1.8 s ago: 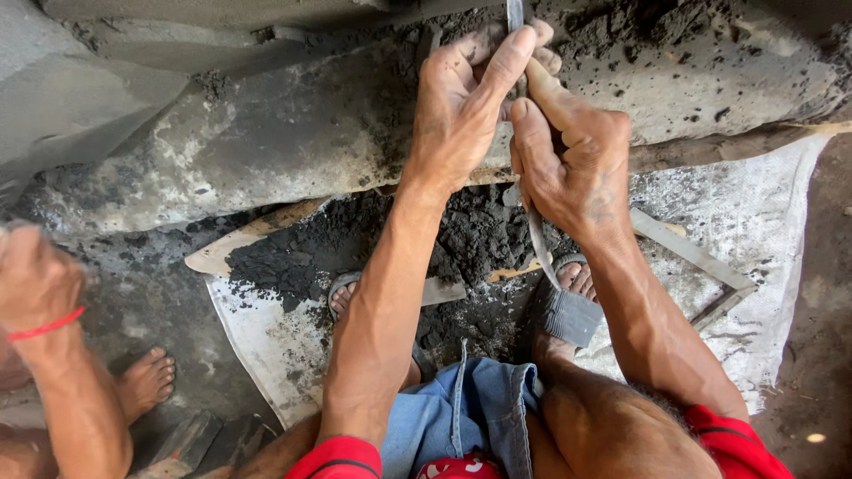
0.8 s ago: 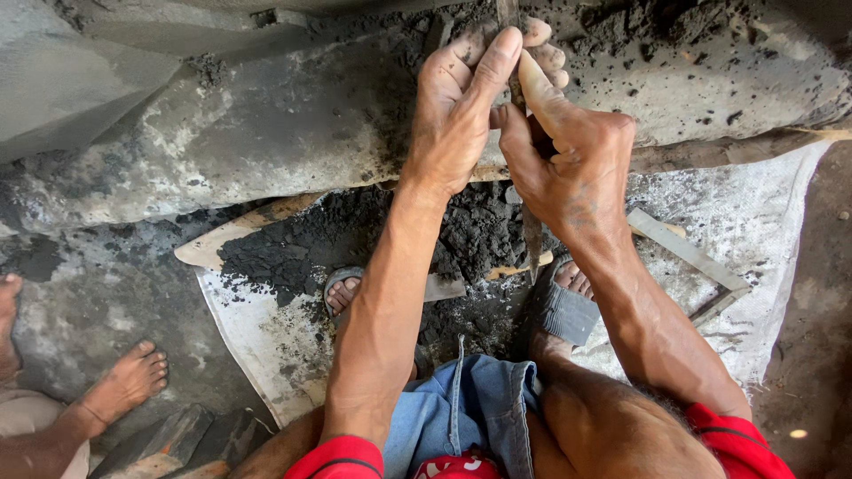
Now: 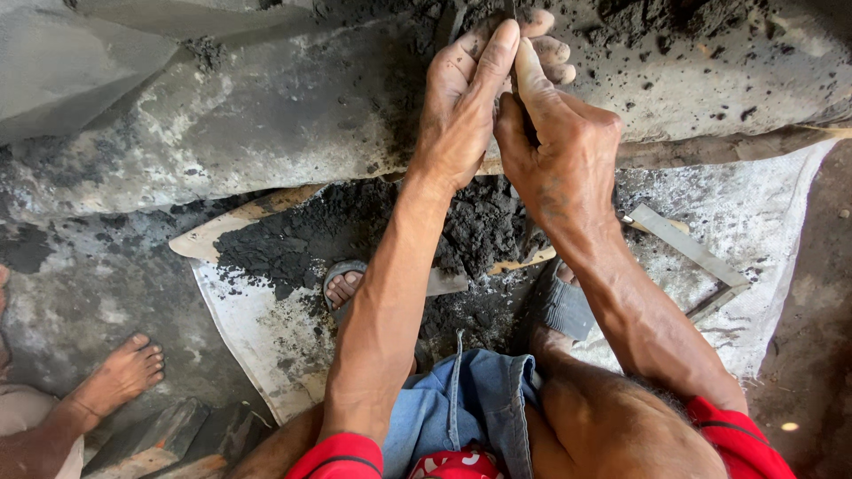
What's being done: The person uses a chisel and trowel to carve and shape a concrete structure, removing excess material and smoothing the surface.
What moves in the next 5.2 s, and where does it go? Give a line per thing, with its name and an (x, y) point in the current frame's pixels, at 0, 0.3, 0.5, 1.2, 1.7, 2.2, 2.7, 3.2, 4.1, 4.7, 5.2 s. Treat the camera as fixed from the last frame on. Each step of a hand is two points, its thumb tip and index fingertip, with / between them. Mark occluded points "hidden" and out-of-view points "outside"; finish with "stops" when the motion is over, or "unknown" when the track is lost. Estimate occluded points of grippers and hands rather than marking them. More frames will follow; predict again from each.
double-ended metal carving chisel: (515, 100) (511, 95) (506, 96) (563, 124) (553, 119) (546, 104) (527, 95) (509, 90) (489, 108) (474, 99) (467, 103)
left hand: (511, 31)/(549, 18) (504, 33)/(542, 22) (503, 35)/(542, 23) (572, 77)/(593, 55) (569, 47)/(591, 29) (553, 28)/(581, 11) (527, 32)/(558, 14) (512, 40)/(547, 26) (494, 48)/(523, 38) (479, 44)/(501, 32) (467, 44)/(488, 35)
right hand: (514, 95)/(517, 35) (509, 93)/(516, 38) (504, 94)/(514, 40) (559, 139)/(570, 85) (557, 112)/(571, 58) (540, 98)/(559, 38) (517, 94)/(536, 32) (502, 97)/(522, 41) (486, 103)/(503, 44) (474, 102)/(483, 43) (464, 103)/(472, 45)

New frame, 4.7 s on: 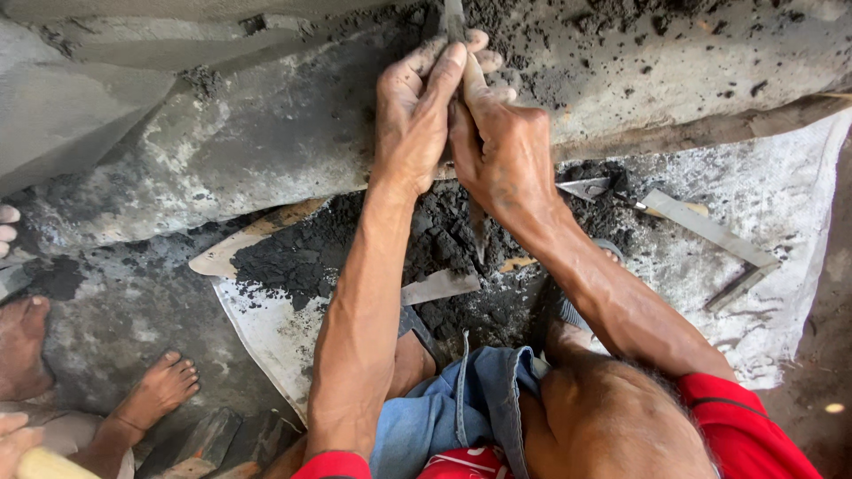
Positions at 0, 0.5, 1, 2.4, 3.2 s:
double-ended metal carving chisel: (463, 106) (457, 111) (452, 108) outside outside
left hand: (462, 53)/(484, 38) (450, 54)/(472, 41) (447, 43)/(464, 21) (488, 139)/(441, 152) (491, 144)/(443, 158)
right hand: (464, 109)/(466, 50) (454, 111)/(457, 54) (451, 101)/(453, 44) outside outside

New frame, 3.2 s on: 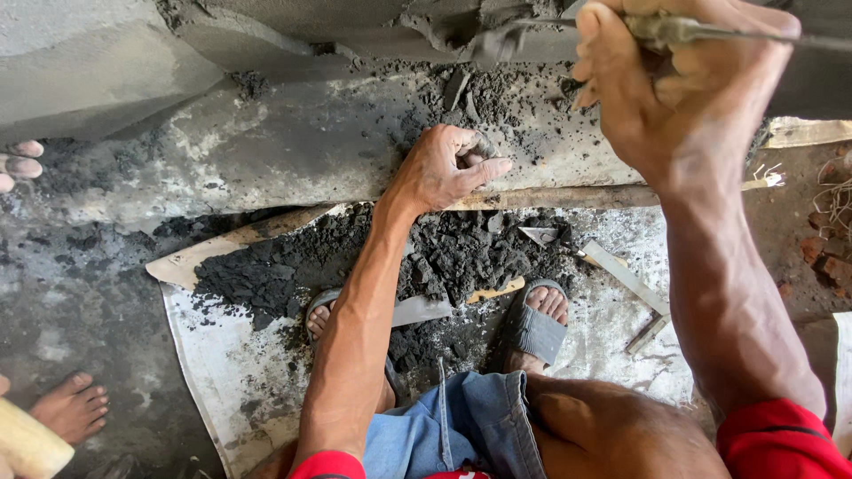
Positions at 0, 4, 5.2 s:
double-ended metal carving chisel: (666, 29) (573, 59) hidden
right hand: outside/(615, 41) (507, 23)/(538, 55) unknown

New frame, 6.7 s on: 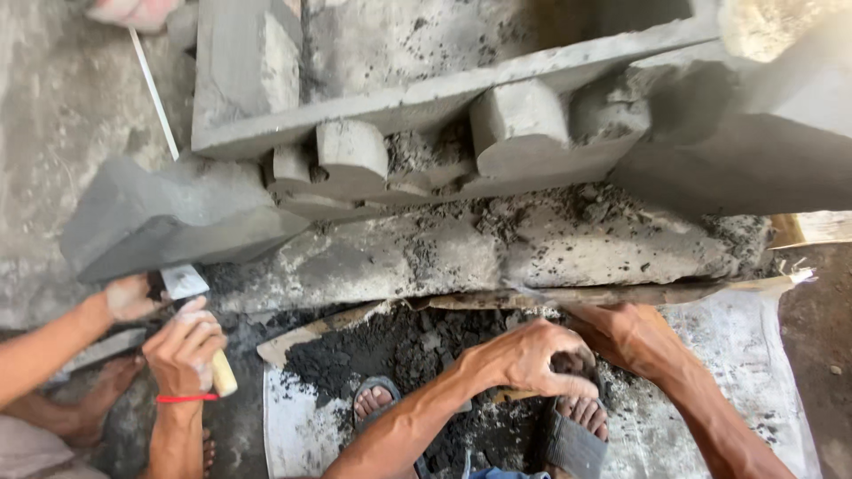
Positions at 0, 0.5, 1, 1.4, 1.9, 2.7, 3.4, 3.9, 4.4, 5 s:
double-ended metal carving chisel: (566, 313) (607, 309) (622, 370) (624, 344) (640, 269) outside outside outside outside outside
carved-off chunk of cement: hidden hidden hidden hidden hidden hidden (655, 102) (660, 105) (681, 152) (636, 242)
left hand: (585, 390)/(576, 372) (592, 379)/(567, 377) (580, 269)/(585, 286) (571, 246)/(577, 259) (631, 231)/(631, 222) (675, 176)/(638, 147) (676, 120)/(625, 89) (680, 124)/(650, 86) (662, 177)/(651, 161) (655, 233)/(628, 181)
right hand: (592, 314)/(574, 294) (618, 343)/(606, 318) (615, 370)/(606, 337) (622, 337)/(612, 303) (638, 255)/(635, 221) outside outside outside outside outside

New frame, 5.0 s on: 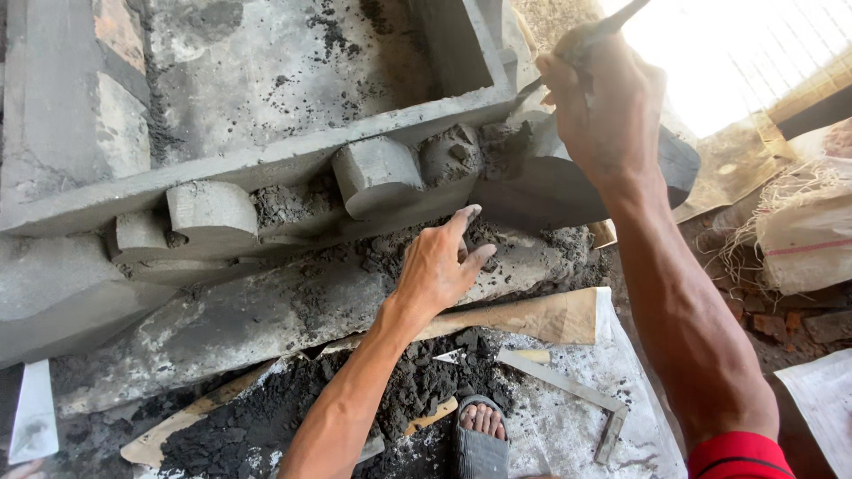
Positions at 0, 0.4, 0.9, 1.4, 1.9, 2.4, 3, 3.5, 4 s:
double-ended metal carving chisel: (572, 51) (527, 101) (542, 280) (538, 371) (590, 403) (568, 398) (516, 382) (568, 366) (515, 329)
trowel with wooden handle: (393, 436) (393, 436) (393, 436) (393, 436) (393, 436) (390, 435) (444, 409) (496, 370) (491, 354)
left hand: (495, 248)/(471, 208) (470, 268)/(455, 250) (503, 285)/(497, 267) (448, 352)/(455, 336) (449, 333)/(449, 321) (357, 475)/(360, 449) (392, 438)/(379, 440) (315, 401)/(313, 398) (34, 438)/(53, 409)
right hand: (552, 57)/(554, 58) (501, 94)/(508, 111) (531, 295)/(532, 287) (523, 371)/(528, 357) (575, 402)/(580, 390) (546, 402)/(549, 370) (527, 400)/(515, 379) (572, 389)/(557, 364) (532, 340)/(519, 320)

